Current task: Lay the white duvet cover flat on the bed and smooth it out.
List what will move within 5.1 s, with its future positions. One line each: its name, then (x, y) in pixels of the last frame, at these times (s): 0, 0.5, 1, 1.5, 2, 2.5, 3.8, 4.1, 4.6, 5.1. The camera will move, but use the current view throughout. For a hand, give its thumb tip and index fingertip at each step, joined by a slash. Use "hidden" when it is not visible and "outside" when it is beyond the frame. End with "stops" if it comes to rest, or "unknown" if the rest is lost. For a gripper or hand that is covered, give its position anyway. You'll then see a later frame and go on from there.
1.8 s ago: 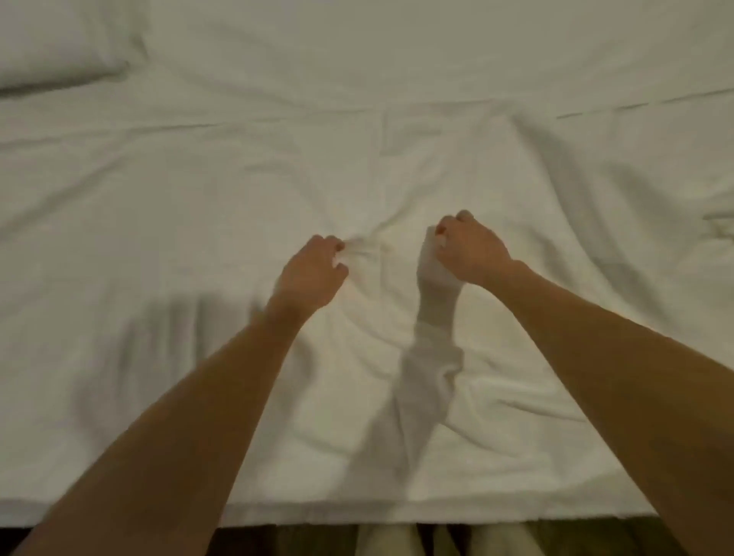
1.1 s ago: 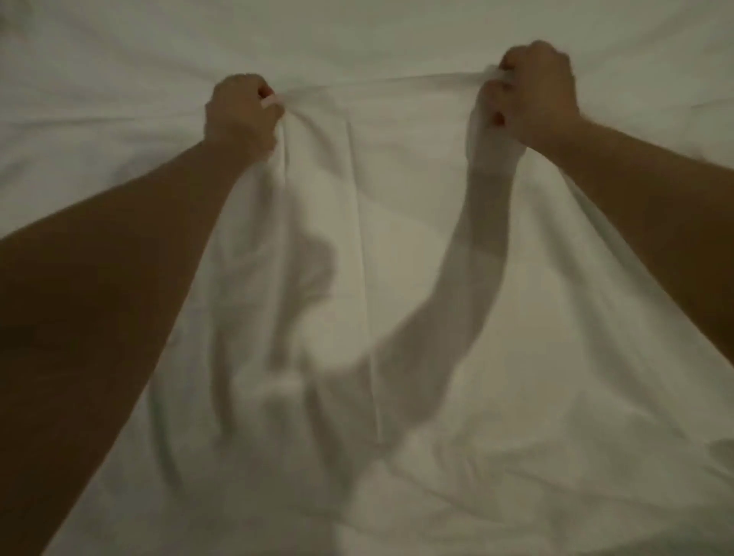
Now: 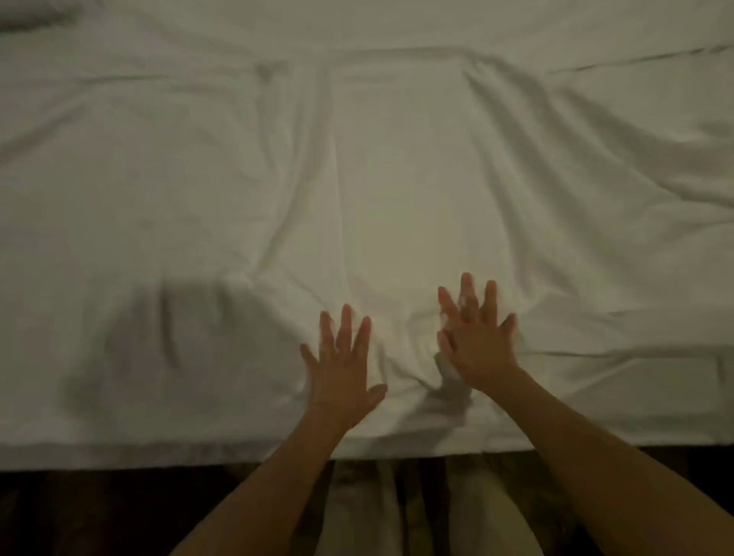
white duvet cover: (356, 224) (383, 249) (318, 256) (299, 247) (345, 243) (451, 238) outside outside outside outside
left hand: (389, 381)/(365, 315) (359, 439)/(360, 424) (285, 432)/(295, 410) (271, 428)/(280, 402) (360, 422)/(370, 414) (479, 415)/(485, 408) outside outside outside outside
right hand: (439, 331)/(444, 287) (449, 417)/(442, 396) (405, 412)/(394, 397) (377, 429)/(366, 400) (457, 398)/(447, 395) (515, 404)/(527, 399) unknown

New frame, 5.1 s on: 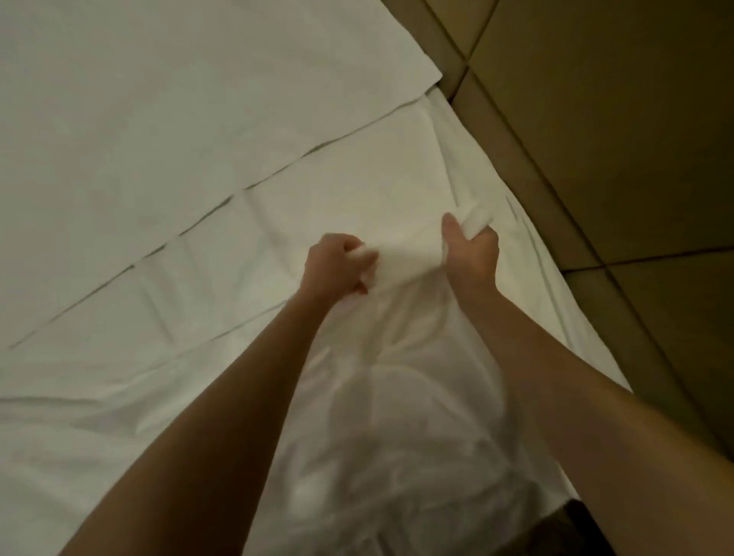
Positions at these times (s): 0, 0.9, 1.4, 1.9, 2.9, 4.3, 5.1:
white duvet cover: (206, 344) (209, 222) (189, 330) (116, 405) (190, 344) (226, 266) (258, 323)
left hand: (374, 251)/(372, 261) (359, 110)/(353, 77) (129, 308)/(117, 278) (16, 354)/(16, 347) (130, 272)/(82, 249) (373, 229)/(339, 185) (416, 447)/(411, 385)
right hand: (446, 213)/(449, 221) (419, 110)/(443, 81) (191, 260)/(170, 235) (111, 278)/(132, 285) (200, 193)/(233, 191) (397, 210)/(400, 169) (521, 414)/(535, 366)

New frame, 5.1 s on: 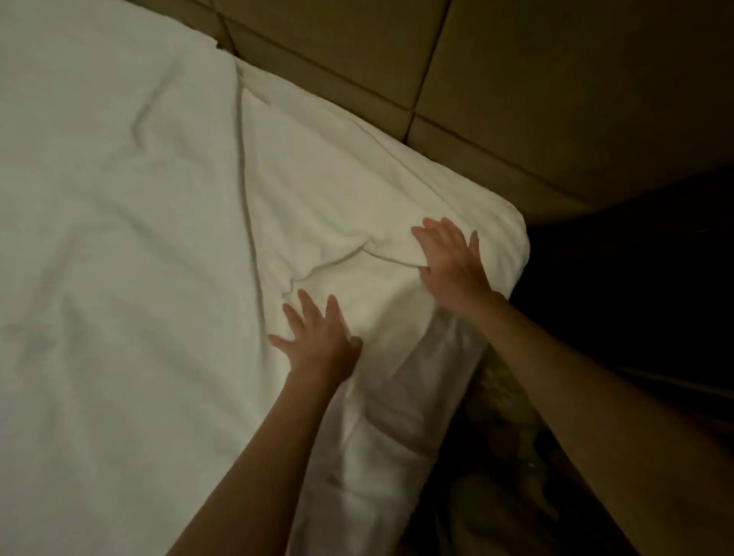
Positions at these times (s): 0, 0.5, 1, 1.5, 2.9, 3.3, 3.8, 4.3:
white duvet cover: (161, 304) (212, 275) (261, 265) (270, 252) (256, 251) (242, 285) (178, 408) (163, 488)
left hand: (354, 334)/(329, 293) (458, 301)/(419, 275) (450, 320)/(453, 315) (476, 310)/(467, 318) (429, 209)/(422, 195) (406, 283)/(400, 267) (361, 460)/(376, 460) outside
right hand: (424, 264)/(414, 223) (447, 243)/(451, 235) (494, 200)/(513, 211) (462, 209)/(465, 215) (498, 201)/(517, 206) (473, 236)/(482, 240) (417, 360)/(420, 362) (362, 438)/(375, 427)

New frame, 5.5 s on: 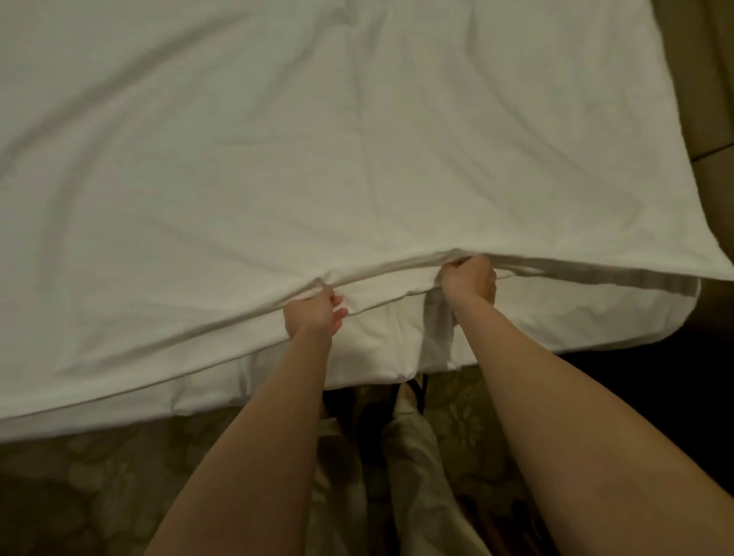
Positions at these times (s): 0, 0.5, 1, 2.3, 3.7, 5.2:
white duvet cover: (321, 166) (318, 170) (320, 169) (295, 178) (177, 227) (243, 237)
left hand: (332, 289)/(335, 296) (321, 304)/(327, 313) (329, 292)/(331, 296) (303, 379)/(310, 376) (195, 331)/(192, 332) (286, 353)/(301, 355)
right hand: (454, 261)/(460, 267) (463, 328)/(464, 339) (448, 247)/(449, 255) (447, 360)/(450, 364) (302, 322)/(307, 294) (376, 326)/(379, 337)

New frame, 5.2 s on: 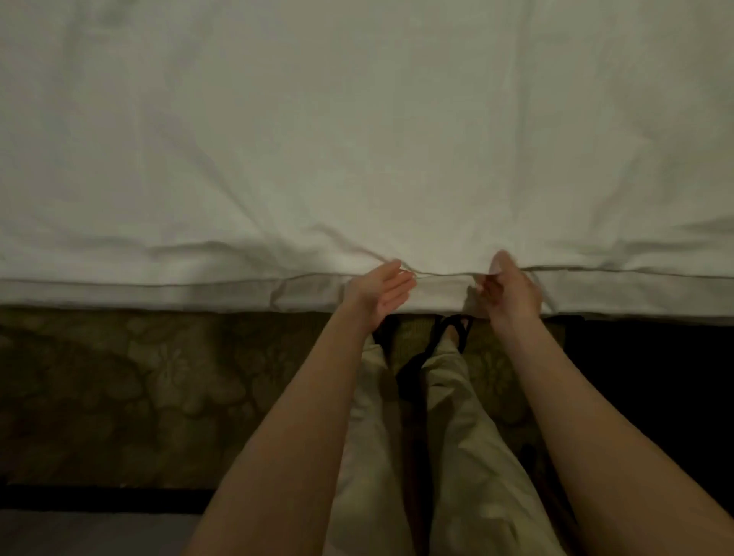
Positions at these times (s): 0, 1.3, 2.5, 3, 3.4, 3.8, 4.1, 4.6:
white duvet cover: (367, 138) (567, 71) (565, 68) (597, 70) (584, 81) (515, 82) (437, 81) (436, 28)
left hand: (397, 268)/(403, 273) (574, 203)/(561, 171) (598, 237)/(609, 191) (620, 292)/(617, 288) (500, 248)/(506, 248) (350, 237)/(370, 235) (298, 257)/(316, 256) (411, 165)/(414, 170)
right hand: (490, 257)/(487, 269) (728, 198)/outside outside outside outside (601, 236)/(595, 243) (622, 221)/(613, 230) (609, 210)/(616, 233)

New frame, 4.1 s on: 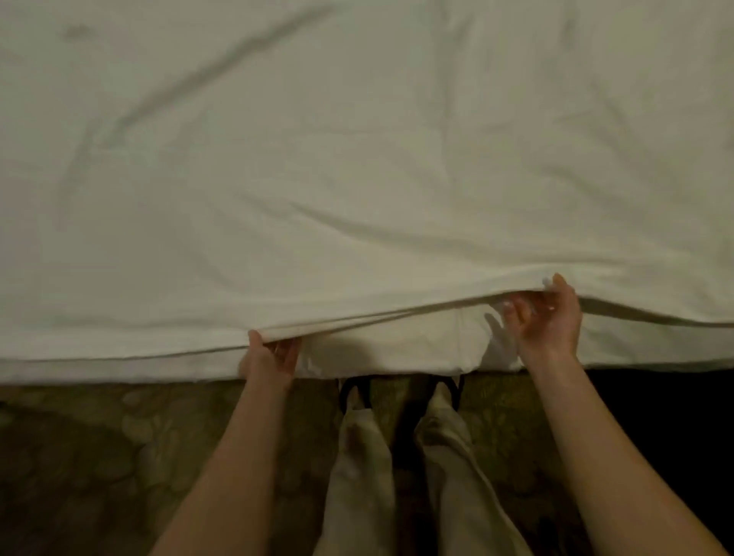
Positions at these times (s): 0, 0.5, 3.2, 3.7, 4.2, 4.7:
white duvet cover: (367, 172) (366, 129) (598, 101) (618, 90) (633, 110) (623, 114)
left hand: (260, 326)/(276, 325) (355, 240)/(360, 243) unknown
right hand: (549, 277)/(540, 286) (540, 266)/(551, 288) outside outside outside (698, 278)/(683, 291)

